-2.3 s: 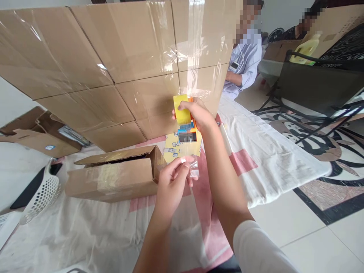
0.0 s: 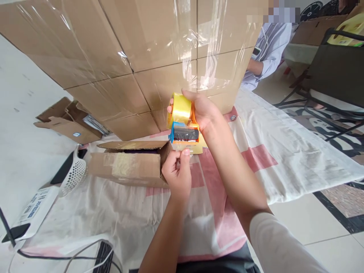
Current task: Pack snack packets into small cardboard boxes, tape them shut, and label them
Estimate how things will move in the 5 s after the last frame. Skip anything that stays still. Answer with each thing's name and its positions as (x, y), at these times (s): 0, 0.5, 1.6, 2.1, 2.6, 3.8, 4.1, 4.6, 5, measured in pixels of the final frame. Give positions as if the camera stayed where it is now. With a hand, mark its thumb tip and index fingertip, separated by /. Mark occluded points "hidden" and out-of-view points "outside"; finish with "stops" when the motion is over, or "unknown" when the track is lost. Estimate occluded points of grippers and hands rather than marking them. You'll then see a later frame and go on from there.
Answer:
orange and blue tape dispenser with yellow roll: (184, 120) (171, 120) (161, 120) (161, 118) hidden (168, 135) (164, 132) (159, 133) (159, 133)
strip of clear tape: hidden hidden hidden hidden (174, 149) (171, 163) (168, 160) (153, 166) (145, 112)
left hand: (185, 150)/(184, 166) (176, 142)/(177, 156) (159, 128)/(170, 144) (159, 127)/(170, 139) (166, 137)/(171, 153) (167, 153)/(179, 162) (170, 156)/(175, 161) (162, 169)/(168, 169) (78, 205)/(78, 194)
right hand: (181, 86)/(178, 93) (168, 87)/(157, 105) (163, 102)/(170, 117) (161, 99)/(166, 115) unknown

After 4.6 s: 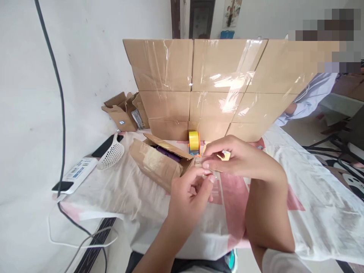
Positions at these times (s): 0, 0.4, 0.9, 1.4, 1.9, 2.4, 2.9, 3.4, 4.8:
strip of clear tape: (207, 171) (243, 138) (164, 152) (162, 157) (175, 153) (171, 160) (180, 163) (178, 164) (176, 169)
small blue and white label sticker: hidden hidden hidden hidden hidden hidden hidden (219, 160) (192, 177)
left hand: (212, 176)/(213, 178) (135, 182)/(135, 173) (162, 176)/(162, 166) (163, 176)/(154, 161) (164, 174)/(160, 164) (150, 165)/(150, 145) (151, 173)/(156, 159) (154, 174)/(153, 159) (152, 177)/(151, 162)
right hand: (205, 164)/(207, 170) (243, 140)/(244, 151) (171, 149)/(178, 156) (163, 153)/(168, 157) (176, 141)/(184, 133) (235, 150)/(237, 153) (225, 160)/(224, 158) (220, 159)/(220, 162) (196, 179)/(194, 180)

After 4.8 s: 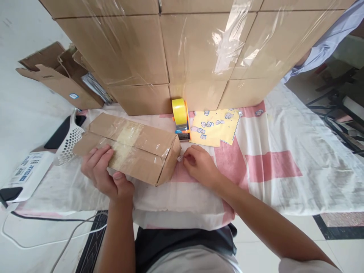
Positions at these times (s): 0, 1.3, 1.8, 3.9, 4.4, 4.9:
small blue and white label sticker: (182, 158) (171, 164) (174, 160) hidden hidden hidden
right hand: (187, 159)/(185, 162) (173, 198)/(166, 167) (176, 185)/(170, 160) (274, 125)/(300, 111) (247, 193)/(245, 182) (248, 193)/(247, 182)

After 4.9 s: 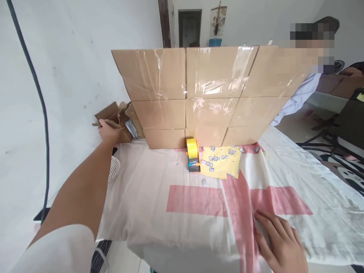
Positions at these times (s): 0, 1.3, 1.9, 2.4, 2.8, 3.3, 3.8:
small cardboard box with notched flaps: (113, 123) (187, 184) (212, 164) (182, 173) (172, 180) stops
small blue and white label sticker: hidden hidden hidden (147, 214) (198, 240) (214, 241) (238, 161)
left hand: (128, 126)/(112, 122) (148, 197)/(155, 200) (154, 203)/(153, 196) (143, 217)/(146, 218) (195, 241)/(201, 243) (218, 246)/(220, 242) (205, 232)/(209, 227)
right hand: (259, 229)/(256, 217) (208, 205)/(206, 201) (221, 188)/(220, 177) (200, 200)/(201, 194) (211, 247)/(208, 239) (224, 240)/(223, 249) (242, 166)/(238, 167)

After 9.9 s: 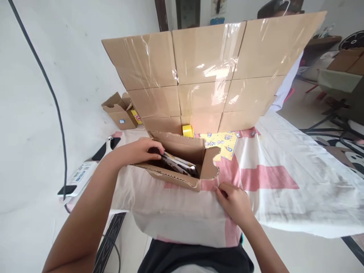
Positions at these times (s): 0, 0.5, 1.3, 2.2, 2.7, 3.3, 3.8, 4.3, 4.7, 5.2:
orange and blue tape dispenser with yellow roll: (188, 132) (188, 132) (188, 132) (193, 135) (212, 116) (212, 110) (229, 111) (234, 118) (226, 121) (213, 128)
small cardboard box with notched flaps: (177, 162) (172, 159) (171, 162) (167, 160) (164, 160) stops
bunch of white Super Meal snack packets: (178, 164) (170, 161) hidden hidden hidden hidden hidden hidden hidden hidden
left hand: (161, 154)/(160, 150) (142, 174)/(141, 158) (181, 170)/(175, 151) (173, 167)/(164, 153) (196, 146)/(194, 136) (213, 121)/(215, 127) (223, 161)/(223, 162) (220, 163)/(221, 173) (217, 163)/(219, 173) (208, 158)/(210, 167)
right hand: (216, 186)/(221, 198) (200, 163)/(197, 155) (198, 150)/(192, 153) (188, 125)/(189, 131) (218, 90)/(209, 108) (216, 94)/(220, 116) (256, 85)/(235, 100) (239, 84)/(235, 100) (234, 84)/(226, 101) (219, 94)/(211, 110)

